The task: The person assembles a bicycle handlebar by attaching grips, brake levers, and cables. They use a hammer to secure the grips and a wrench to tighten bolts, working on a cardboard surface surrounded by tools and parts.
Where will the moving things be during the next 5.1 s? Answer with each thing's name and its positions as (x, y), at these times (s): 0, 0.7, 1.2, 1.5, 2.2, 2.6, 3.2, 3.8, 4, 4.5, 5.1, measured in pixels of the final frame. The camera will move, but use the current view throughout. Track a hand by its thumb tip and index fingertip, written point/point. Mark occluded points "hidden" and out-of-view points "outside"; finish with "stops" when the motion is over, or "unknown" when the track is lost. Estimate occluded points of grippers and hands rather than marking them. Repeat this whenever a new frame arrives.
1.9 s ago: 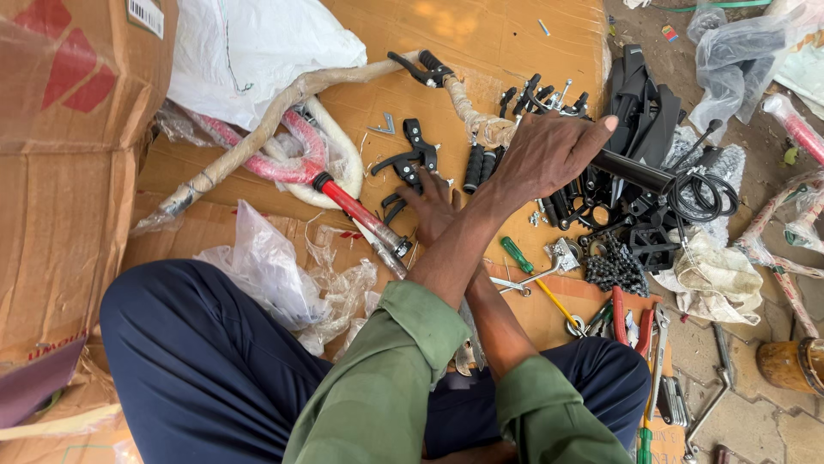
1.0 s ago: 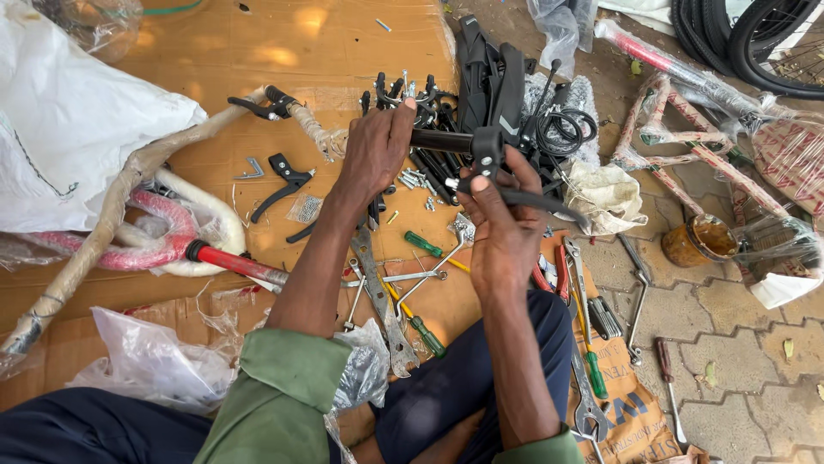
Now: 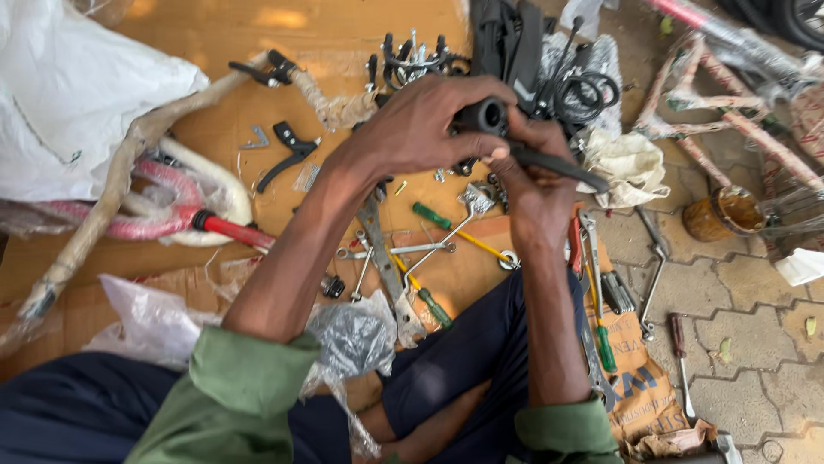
black handlebar, partly wrapped: (350, 113) (354, 115) (362, 109) (362, 108) (363, 112) (362, 115) (365, 113) (365, 108) (366, 105) (364, 103) (376, 102)
black brake lever: (525, 150) (494, 108) (496, 101) (498, 99) (497, 97) (494, 108) (498, 106) (506, 110) (509, 116) (526, 125) (546, 113)
three-way socket wrench: (364, 266) (428, 234) (495, 200) (551, 177) (539, 165) (554, 172) (569, 167) (427, 242) (427, 242) hidden hidden
left hand: (497, 158)/(497, 109) (498, 125)/(488, 69) (498, 126)/(495, 64) (494, 129)/(482, 76) (490, 131)/(475, 84) (479, 129)/(480, 81) (486, 130)/(488, 89) (506, 112)/(475, 79) (507, 119)/(481, 78) (474, 127)/(476, 79) (514, 147)/(519, 82)
right hand: (486, 152)/(508, 121) (360, 288)/(339, 272) (469, 218)/(470, 189) (534, 183)/(530, 179) (531, 166)/(520, 169) (498, 195)/(483, 170) (515, 185)/(528, 160) (419, 238)/(443, 190) (525, 149)/(517, 129) (561, 131)/(554, 125) (556, 105)/(554, 104)

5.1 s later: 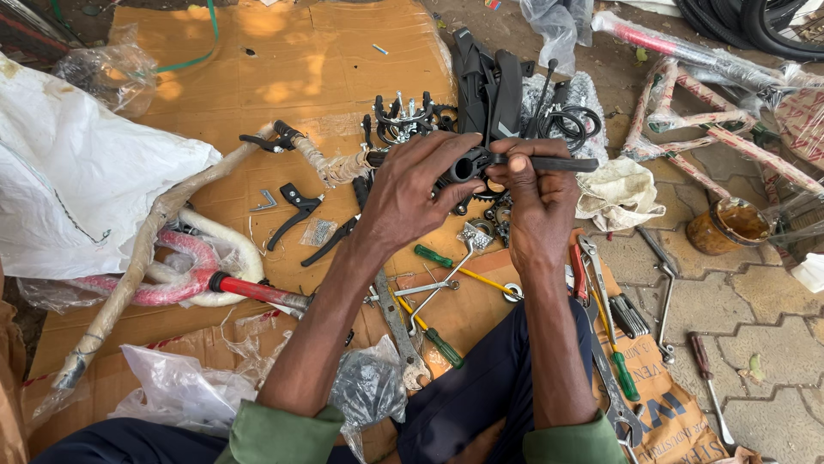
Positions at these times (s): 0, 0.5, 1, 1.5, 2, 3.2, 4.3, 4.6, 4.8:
black handlebar, partly wrapped: (350, 168) (351, 168) (353, 166) (354, 167) (351, 167) (346, 169) (333, 174) (333, 171) (332, 168)
black brake lever: (502, 160) (505, 160) (511, 160) (511, 160) (495, 160) (482, 168) (450, 163) (469, 160) (443, 169)
long flat steel wrench: (394, 320) (389, 309) (417, 317) (688, 240) (559, 165) (510, 130) (481, 171) (659, 281) (423, 188)
left hand: (480, 192)/(474, 137) (475, 187)/(467, 138) (479, 190)/(474, 137) (476, 188)/(473, 139) (471, 187)/(464, 139) (462, 194)/(458, 149) (426, 175)/(408, 149) (426, 161)/(406, 115) (373, 121)/(389, 105)
right hand: (509, 153)/(508, 152) (392, 342)/(413, 319) (428, 341)/(421, 323) (585, 320)/(618, 298) (519, 264)/(518, 248) (490, 238)/(492, 216) (481, 252)/(479, 261) (576, 266)/(573, 246) (415, 241)/(418, 253)

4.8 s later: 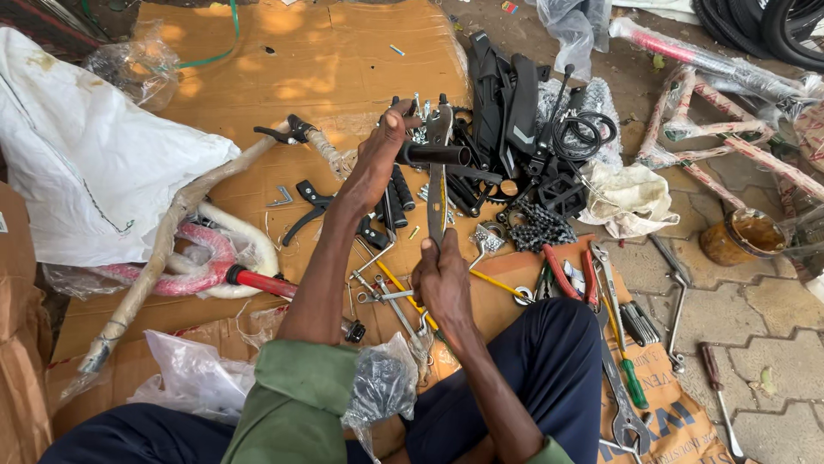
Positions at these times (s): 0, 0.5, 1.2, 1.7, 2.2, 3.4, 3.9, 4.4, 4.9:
black brake lever: (457, 169) (443, 172) (418, 190) (412, 195) (411, 196) (429, 195) (428, 198) stops
long flat steel wrench: (438, 187) (422, 185) (386, 340) stops
black and grey rubber grip: hidden hidden hidden hidden (501, 195) (504, 180) (498, 169) (500, 178) (497, 171)
left hand: (391, 119)/(405, 104) (385, 116)/(398, 97) (400, 106)/(406, 164) (404, 114)/(388, 163) (404, 117)/(396, 160) (406, 134)/(402, 134) (403, 132)/(401, 128) (403, 140)/(403, 141) (403, 132)/(400, 128)
right hand: (426, 239)/(428, 251) (409, 236)/(412, 243) (413, 298)/(417, 299) (416, 196)/(412, 200) (484, 225)/(492, 186) (496, 197)/(501, 160) (478, 185)/(489, 167) (503, 199)/(469, 168) (489, 192)/(483, 158)

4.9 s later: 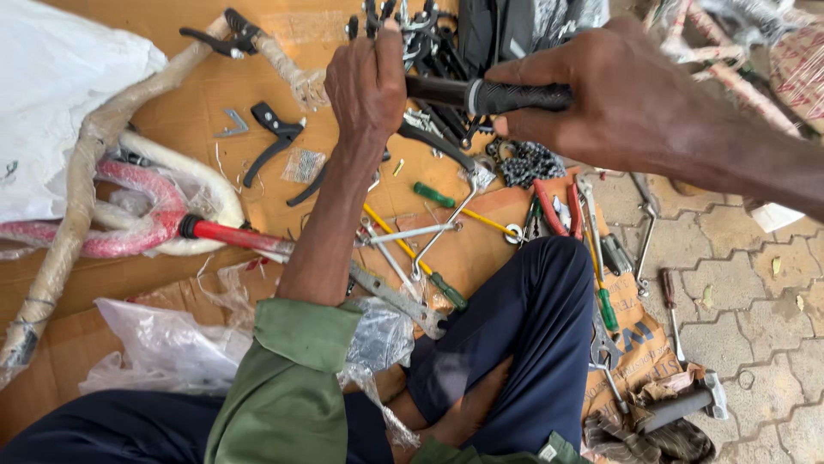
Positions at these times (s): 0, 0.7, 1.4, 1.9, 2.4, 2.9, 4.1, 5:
black handlebar, partly wrapped: (315, 90) (305, 93) (326, 95) (313, 75) (325, 61) (324, 60) (322, 69) (331, 64)
black brake lever: (422, 135) (420, 130) (413, 155) (385, 135) (419, 100) (393, 119) stops
long flat steel wrench: (389, 295) (389, 295) (347, 283) (350, 275) (371, 299) (451, 287) (557, 115) (553, 117)
black and grey rubber grip: (525, 98) (534, 93) (522, 129) (486, 106) (521, 29) (506, 68) (489, 63) (489, 65)
left hand: (390, 40)/(387, 33) (437, 116)/(413, 75) (434, 111)/(421, 111) (414, 68)/(379, 86) (416, 36)/(412, 32) (408, 73)/(400, 74) (420, 69)/(402, 61) (418, 67)/(409, 59)
right hand: (515, 125)/(506, 79) (663, 29)/(620, 10) (358, 322)/(363, 300) (391, 301)/(385, 279) (386, 305)/(384, 298) (437, 292)/(441, 293) (533, 209)/(546, 220) (662, 218)/(684, 206)

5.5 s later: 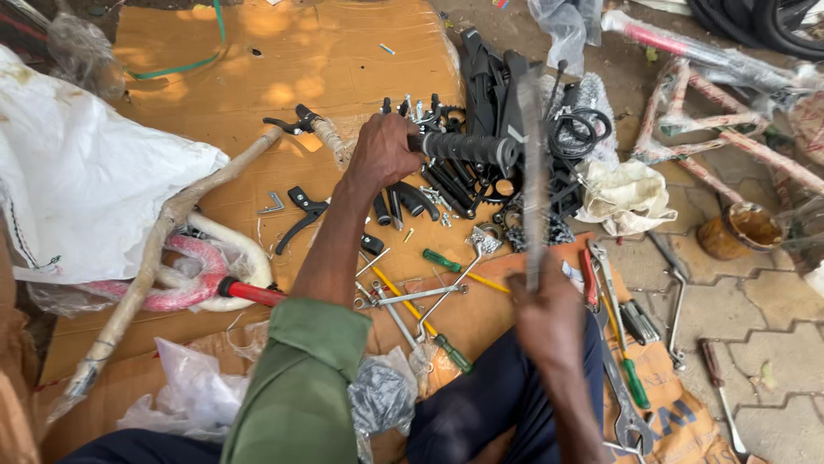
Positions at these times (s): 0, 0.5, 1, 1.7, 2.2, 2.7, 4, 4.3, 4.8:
black handlebar, partly wrapped: (346, 157) (348, 153) (341, 143) (347, 147) (342, 148) (342, 141) stops
black brake lever: (404, 192) (406, 186) (398, 176) (401, 177) (401, 177) (401, 173) (400, 164) (391, 166) (397, 162)
long flat steel wrench: (533, 180) (636, 229) (797, 306) (714, 326) (791, 322) (726, 270) (693, 254) (710, 271) (740, 301)
black and grey rubber grip: (471, 148) (478, 141) (468, 135) (472, 138) (462, 134) (452, 130) (445, 120) (438, 126) (445, 122)
left hand: (422, 153)/(413, 140) (415, 152)/(411, 145) (435, 157)/(412, 129) (419, 159)/(403, 128) (409, 159)/(398, 126) (406, 154)/(397, 122) (411, 150)/(393, 108) (372, 103)/(394, 114) (366, 86)/(393, 123)
right hand: (516, 272)/(526, 259) (510, 254)/(526, 241) (627, 237)/(657, 231) (563, 243)/(581, 238) (691, 266)/(748, 269) (666, 264)/(706, 259) (639, 248)/(698, 248) (503, 236)/(534, 236) (665, 232)/(705, 238)

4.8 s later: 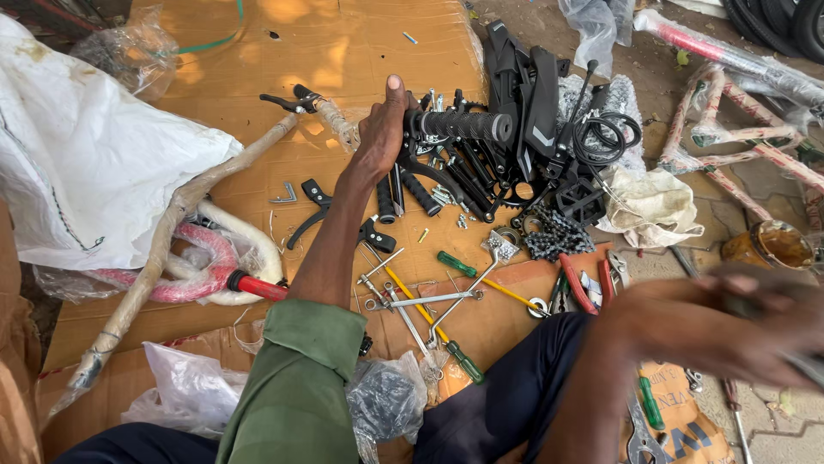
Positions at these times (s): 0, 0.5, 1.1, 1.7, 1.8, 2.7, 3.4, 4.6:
black handlebar, partly wrapped: (353, 139) (346, 139) (334, 132) (330, 149) (336, 162) (335, 169) (336, 170) (324, 159)
black brake lever: (415, 164) (407, 163) (398, 163) (400, 171) (419, 174) (420, 193) (423, 197) (411, 186)
long flat steel wrench: (779, 338) (748, 289) (607, 224) (492, 170) (541, 165) (538, 190) hidden (506, 247)
black and grey rubber grip: (466, 125) (452, 123) (431, 123) (430, 136) (451, 133) (454, 157) (456, 162) (444, 148)
left hand: (388, 85)/(412, 123) (375, 80)/(414, 115) (349, 84)/(392, 105) (366, 88)/(387, 125) (371, 94)/(394, 134) (372, 119)/(383, 144) (377, 120)/(390, 155) (376, 106)/(393, 132)
right hand: (698, 256)/(741, 266) (675, 279)/(737, 278) (570, 252)/(629, 231) (470, 253)/(488, 270) (496, 254)/(509, 270) (515, 312)/(521, 300) (657, 307)/(726, 331) (476, 323)/(488, 328)

